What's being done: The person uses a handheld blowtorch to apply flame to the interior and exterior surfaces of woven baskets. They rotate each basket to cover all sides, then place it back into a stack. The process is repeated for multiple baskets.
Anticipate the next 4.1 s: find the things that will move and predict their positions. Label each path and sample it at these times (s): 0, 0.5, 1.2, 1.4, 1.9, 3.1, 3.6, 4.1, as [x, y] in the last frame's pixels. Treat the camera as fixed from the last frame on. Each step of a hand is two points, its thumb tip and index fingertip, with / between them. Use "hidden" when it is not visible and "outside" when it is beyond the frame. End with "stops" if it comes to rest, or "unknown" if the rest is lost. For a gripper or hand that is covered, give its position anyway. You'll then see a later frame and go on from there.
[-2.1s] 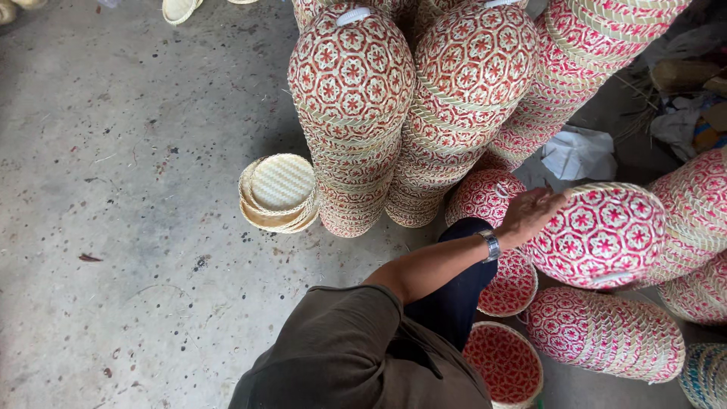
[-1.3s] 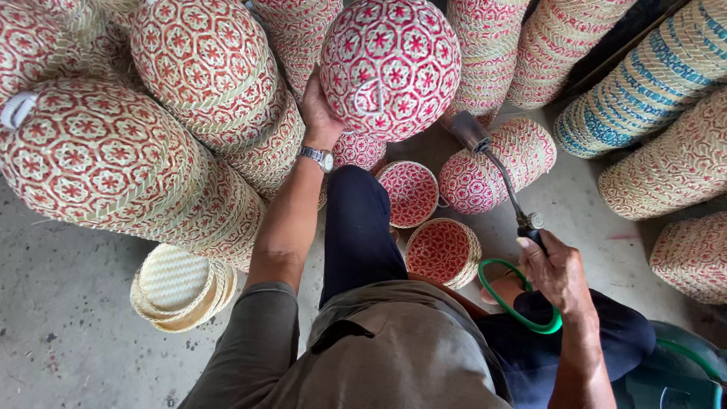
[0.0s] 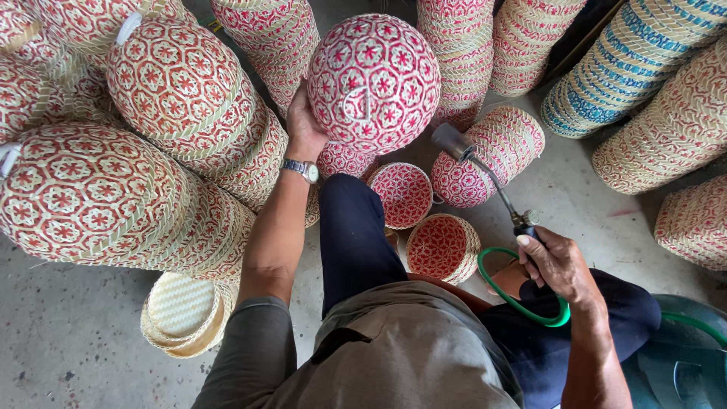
gas blowtorch with green hose: [498, 187] [487, 188] [523, 164] [515, 160] [486, 187] [527, 190] [503, 205] [510, 176]
red patterned woven dome basket: [374, 83] [384, 79] [403, 104] [412, 119] [398, 110] [408, 106] [406, 107] [384, 82]
left hand: [301, 80]/[324, 69] [323, 102]/[342, 90] [357, 101]/[365, 108] [377, 116]/[387, 128] [362, 114]/[372, 109] [347, 102]/[361, 99] [361, 99]/[369, 98] [398, 142]/[403, 132]
right hand: [520, 236]/[525, 258] [508, 235]/[514, 254] [542, 213]/[545, 235] [530, 208]/[534, 227] [505, 232]/[513, 247] [548, 227]/[551, 252] [527, 239]/[535, 258] [529, 222]/[536, 233]

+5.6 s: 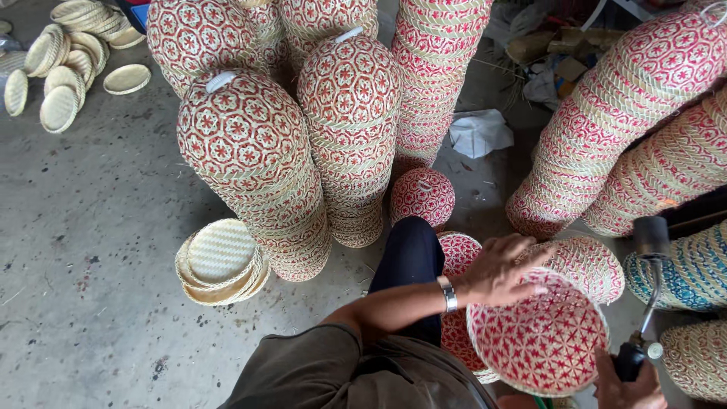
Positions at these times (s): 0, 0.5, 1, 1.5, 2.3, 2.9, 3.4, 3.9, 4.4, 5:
gas blowtorch with green hose: [650, 307] [655, 321] [554, 293] [570, 299] [565, 311] [574, 332] [615, 308] [620, 355] [613, 352] [660, 314]
red patterned woven dome basket: [537, 332] [533, 324] [546, 238] [530, 209] [516, 204] [521, 193] [542, 223] [526, 229] [509, 222] [562, 274]
left hand: [538, 299]/[549, 258] [495, 277]/[487, 281] [488, 245]/[492, 232] [480, 240]/[471, 215] [476, 239]/[467, 217] [477, 222]/[476, 209] [488, 224]/[490, 215] [485, 203]/[480, 208] [477, 185]/[476, 188] [510, 290]/[506, 271]
right hand: [597, 353]/[613, 366] [621, 363]/[618, 369] [551, 337]/[552, 339] [562, 343]/[570, 344] [566, 362]/[572, 364] [574, 381]/[573, 393] [596, 359]/[588, 374] [611, 399]/outside [616, 406]/outside [595, 328]/[603, 348]

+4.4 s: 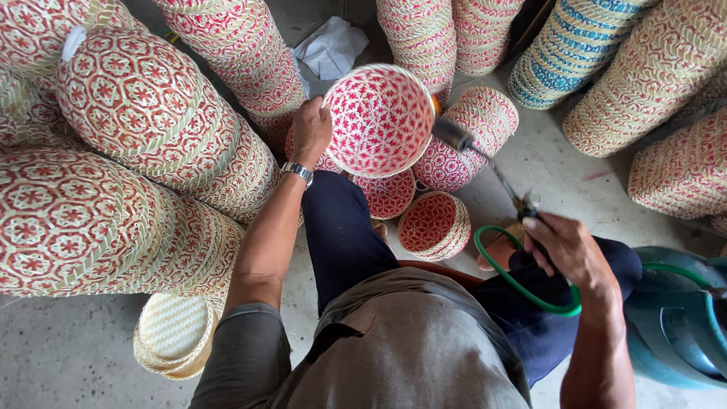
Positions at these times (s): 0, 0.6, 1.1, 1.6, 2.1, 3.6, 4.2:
gas blowtorch with green hose: [502, 180] [520, 121] [533, 118] [491, 182] [467, 180] [521, 140] [505, 141]
red patterned woven dome basket: [377, 120] [439, 138] [452, 154] [392, 122] [364, 111] [312, 131] [309, 128]
left hand: [328, 106]/[330, 109] [411, 181]/[401, 165] [410, 204]/[418, 195] [359, 131]/[365, 140] [325, 126]/[334, 118] [318, 119]/[313, 99] [314, 130]/[313, 113]
right hand: [524, 220]/[526, 242] [483, 167]/[499, 177] [519, 166]/[523, 179] [522, 218]/[528, 240] [499, 214]/[505, 233] [523, 185]/[521, 198] [509, 183]/[506, 199]

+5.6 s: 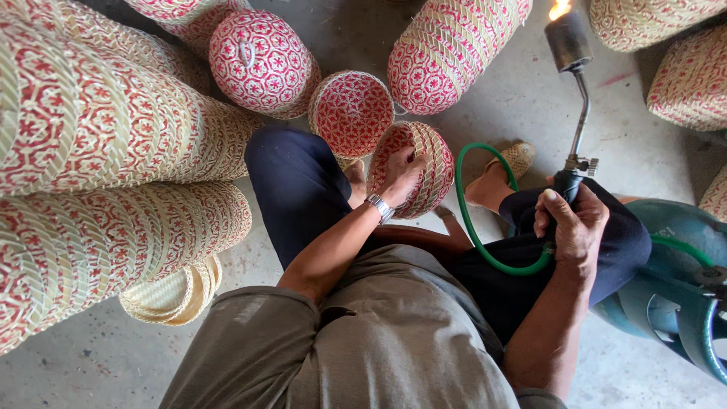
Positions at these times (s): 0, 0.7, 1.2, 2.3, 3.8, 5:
gas blowtorch with green hose: [580, 125] [435, 61] [470, 94] [494, 156] [499, 146] [496, 163]
red patterned woven dome basket: [403, 168] [363, 114] [331, 66] [313, 71] [315, 38] [335, 26]
short stack of red woven baskets: [418, 169] [369, 137] [384, 251] stops
left hand: [426, 159]/[418, 152] [380, 146]/[384, 140] [327, 118]/[326, 95] [208, 61]/[219, 82] [200, 56]/[230, 36] [247, 60]/[261, 78]
right hand: [547, 192]/[550, 184] [391, 126]/[438, 117] [459, 153]/[467, 164] [516, 224]/[529, 236] [520, 216]/[530, 236] [519, 219]/[528, 236]

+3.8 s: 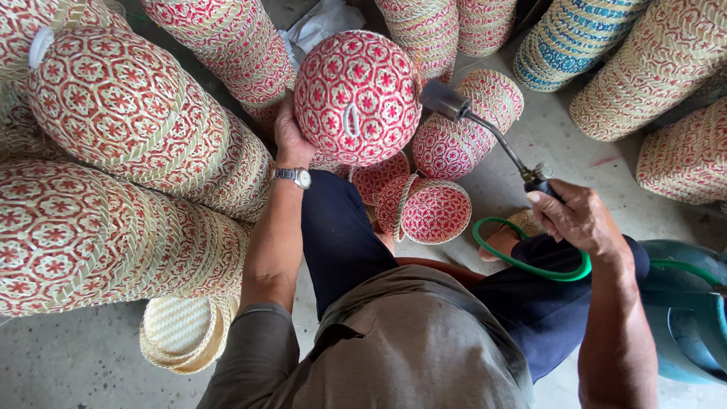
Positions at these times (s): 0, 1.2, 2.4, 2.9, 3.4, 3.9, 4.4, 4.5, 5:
gas blowtorch with green hose: [505, 143] [505, 156] [481, 152] [492, 169] [531, 121] [506, 135] [521, 115] [517, 96] [525, 92]
red patterned woven dome basket: [358, 98] [376, 86] [374, 94] [372, 73] [402, 88] [360, 53] [374, 68] [383, 75] [427, 114]
left hand: [285, 90]/[307, 80] [323, 88]/[328, 103] [326, 107]/[337, 98] [312, 93]/[326, 82] [361, 95]/[369, 94] [380, 113]/[384, 101] [382, 139]/[387, 130] [388, 147]/[393, 136] [435, 184]/[438, 173]
right hand: [529, 196]/[539, 216] [528, 198]/[537, 217] [504, 204]/[515, 213] [522, 210]/[534, 230] [552, 176]/[563, 200] [530, 195]/[538, 194] [537, 164]/[546, 177] [531, 147]/[541, 161] [492, 150]/[509, 160]

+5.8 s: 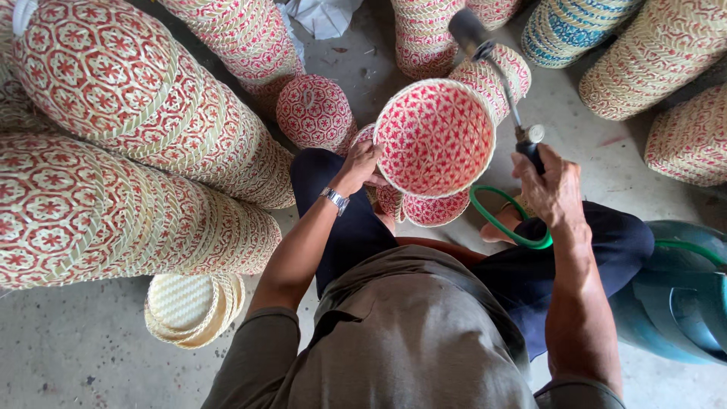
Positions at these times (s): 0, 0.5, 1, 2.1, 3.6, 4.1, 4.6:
gas blowtorch with green hose: [511, 105] [452, 154] [446, 153] [451, 139] [487, 114] [531, 105] [537, 88]
red patterned woven dome basket: [434, 137] [392, 87] [367, 74] [407, 94] [409, 101] [430, 109] [458, 158]
left hand: [383, 148]/[386, 149] [363, 133]/[358, 119] [358, 134]/[350, 125] [379, 137]/[377, 128] [359, 110]/[364, 108] [397, 151]/[397, 140] [396, 192]/[411, 168]
right hand: [510, 164]/[517, 165] [475, 214]/[479, 195] [473, 213]/[476, 197] [481, 204]/[481, 185] [501, 177]/[506, 192] [498, 155]/[508, 169] [516, 150]/[526, 159]

